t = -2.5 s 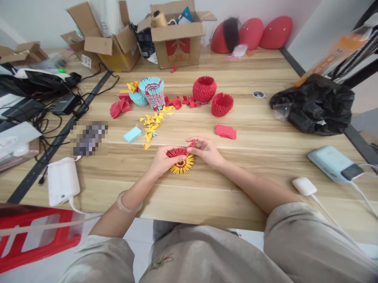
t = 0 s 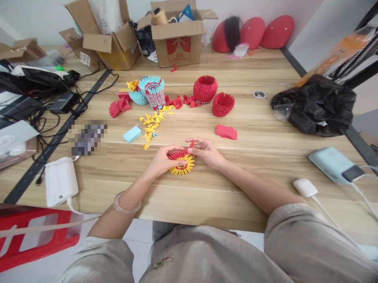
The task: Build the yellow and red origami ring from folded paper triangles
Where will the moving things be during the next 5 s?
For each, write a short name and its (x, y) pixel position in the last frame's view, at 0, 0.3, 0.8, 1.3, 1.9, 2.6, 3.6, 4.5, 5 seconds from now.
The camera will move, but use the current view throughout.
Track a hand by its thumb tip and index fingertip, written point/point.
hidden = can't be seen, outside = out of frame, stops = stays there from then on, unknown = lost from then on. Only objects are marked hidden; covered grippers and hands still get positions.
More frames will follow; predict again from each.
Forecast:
left hand: (189, 163)/(186, 152) (190, 162)/(187, 153) (188, 159)/(186, 151) (188, 157)/(185, 149) (189, 159)/(186, 153) (190, 162)/(187, 152) (189, 158)/(185, 153) stops

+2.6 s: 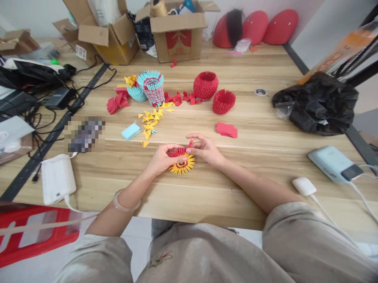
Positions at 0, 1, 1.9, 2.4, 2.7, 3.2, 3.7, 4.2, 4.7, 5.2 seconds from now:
left hand: (189, 160)/(187, 150) (188, 156)/(185, 151) (188, 154)/(187, 146) (188, 156)/(186, 148) (188, 156)/(186, 149) (188, 159)/(185, 148) (186, 150)/(186, 146) (185, 150)/(182, 146) (184, 148)/(181, 146) (187, 153)/(184, 147)
right hand: (187, 151)/(186, 141) (189, 146)/(191, 144) (191, 145)/(193, 141) (190, 146)/(193, 144) (189, 148)/(192, 144) (188, 151)/(192, 148) (191, 144)/(191, 140) (191, 145)/(190, 141) (195, 139)/(193, 139) (194, 140)/(193, 139)

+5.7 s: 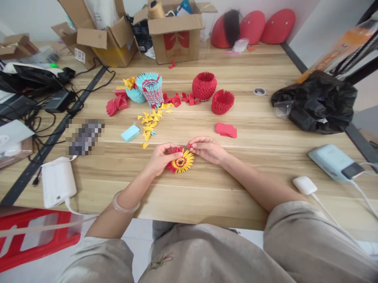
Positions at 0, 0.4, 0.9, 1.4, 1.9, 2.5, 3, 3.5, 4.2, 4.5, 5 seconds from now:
left hand: (185, 155)/(182, 150) (185, 155)/(182, 150) (187, 158)/(184, 153) (188, 162)/(186, 153) (188, 159)/(186, 151) (185, 154)/(183, 147) (185, 156)/(182, 148) (187, 159)/(184, 151) (188, 159)/(185, 150) (188, 156)/(185, 148) (184, 151)/(181, 146)
right hand: (192, 147)/(191, 144) (192, 148)/(191, 146) (191, 150)/(190, 148) (190, 152)/(189, 147) (187, 155)/(188, 149) (193, 144)/(192, 141) (191, 148)/(190, 145) (189, 149)/(189, 147) (187, 155)/(186, 151) (190, 149)/(190, 145) (192, 147)/(191, 144)

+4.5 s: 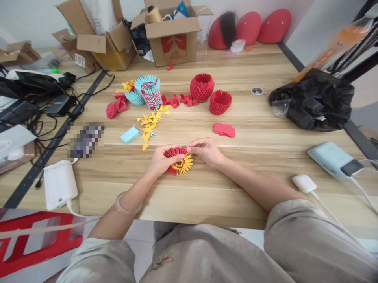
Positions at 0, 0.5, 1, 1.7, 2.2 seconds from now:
yellow and red origami ring: (179, 161) (177, 159) (179, 161) (180, 161) (184, 154)
right hand: (188, 149)/(188, 146) (190, 147)/(190, 144) (188, 150)/(187, 146) (187, 152)/(188, 149) (187, 149)/(185, 138)

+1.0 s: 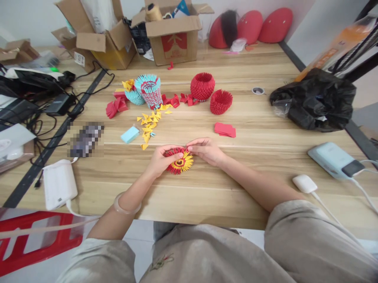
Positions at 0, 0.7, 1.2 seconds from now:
yellow and red origami ring: (179, 161) (180, 161) (185, 154)
right hand: (188, 150)/(187, 146) (187, 152)/(188, 149) (187, 149)/(185, 137)

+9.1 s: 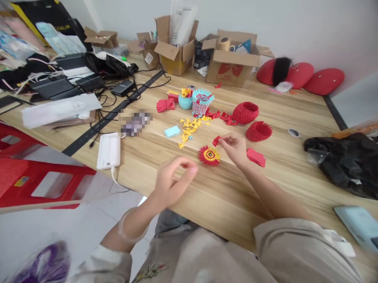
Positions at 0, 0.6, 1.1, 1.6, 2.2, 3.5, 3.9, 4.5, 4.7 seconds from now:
red folded paper triangles: (216, 141) (221, 157) (219, 161) (217, 160) (218, 159) (222, 157) (222, 156) (228, 153) (227, 154)
left hand: (195, 167)/(197, 165) (221, 159)/(218, 157) (217, 159)/(218, 160) stops
right hand: (219, 140)/(219, 142) (224, 159)/(225, 160) (220, 162)/(220, 159) (218, 165)/(218, 160) (220, 164)/(220, 160) (223, 158)/(223, 157) (225, 156)/(225, 154) stops

